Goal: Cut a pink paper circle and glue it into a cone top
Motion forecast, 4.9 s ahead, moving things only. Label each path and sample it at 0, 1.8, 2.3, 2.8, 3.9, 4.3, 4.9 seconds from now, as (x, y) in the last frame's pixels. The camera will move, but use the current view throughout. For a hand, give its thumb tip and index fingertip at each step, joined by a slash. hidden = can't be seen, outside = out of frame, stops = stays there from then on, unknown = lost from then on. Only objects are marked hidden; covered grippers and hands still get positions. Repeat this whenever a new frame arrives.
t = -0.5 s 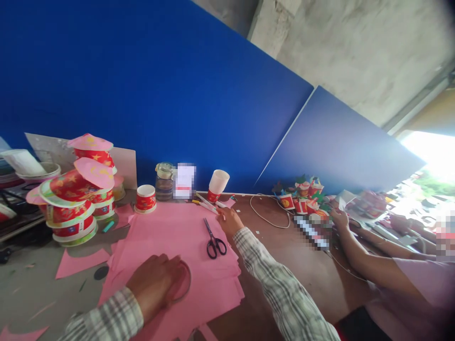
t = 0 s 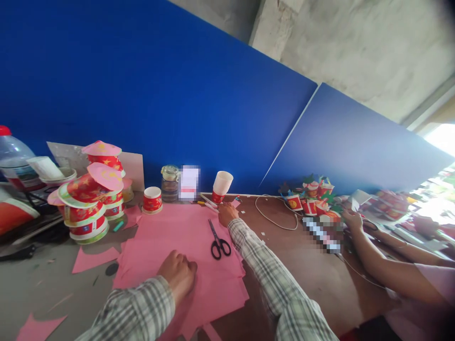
white pen with yellow end: (209, 207) (168, 244) (165, 247) (190, 236) (201, 239) (204, 241) (208, 247)
left hand: (190, 278)/(192, 271) (202, 290)/(203, 276) unknown
right hand: (216, 209)/(216, 205) (158, 243)/(164, 252) (156, 249)/(166, 256) (186, 232)/(188, 241) (200, 234)/(201, 243) (202, 237)/(202, 245) (208, 241)/(207, 248)

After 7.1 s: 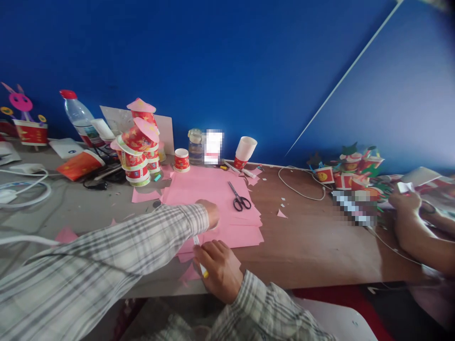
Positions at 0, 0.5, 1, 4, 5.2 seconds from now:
round metal ring template: hidden hidden hidden (207, 213) (165, 194)
white pen with yellow end: (200, 256) (202, 255) (215, 255) (214, 265) (219, 204)
left hand: (218, 226)/(219, 218) (217, 227)/(219, 219) (217, 227)/(218, 219) (211, 216)/(213, 206) (178, 191)/(180, 188)
right hand: (198, 259)/(190, 255) (198, 256)/(195, 254) (212, 258)/(209, 254) (210, 270)/(204, 260) (214, 212)/(211, 199)

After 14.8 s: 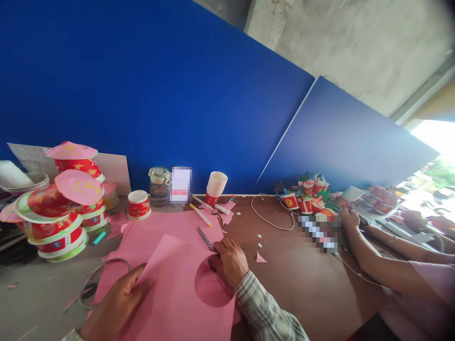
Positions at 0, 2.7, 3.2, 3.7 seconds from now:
black-handled scissors: (212, 248) (205, 257) (202, 267) hidden
pink paper sheet: (181, 294) (159, 282) (165, 284) (166, 284)
left hand: (155, 281)/(158, 266) (152, 285)/(152, 268) (150, 278)/(145, 281) (151, 281)/(146, 285)
right hand: (211, 256)/(211, 251) (211, 264)/(198, 257) (201, 279)/(196, 267) unknown

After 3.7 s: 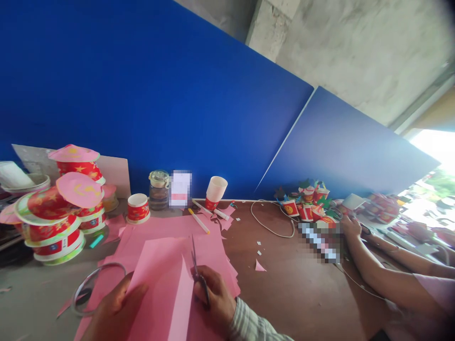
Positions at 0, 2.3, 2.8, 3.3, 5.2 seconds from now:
left hand: (146, 288)/(141, 292) (142, 286)/(141, 277) unknown

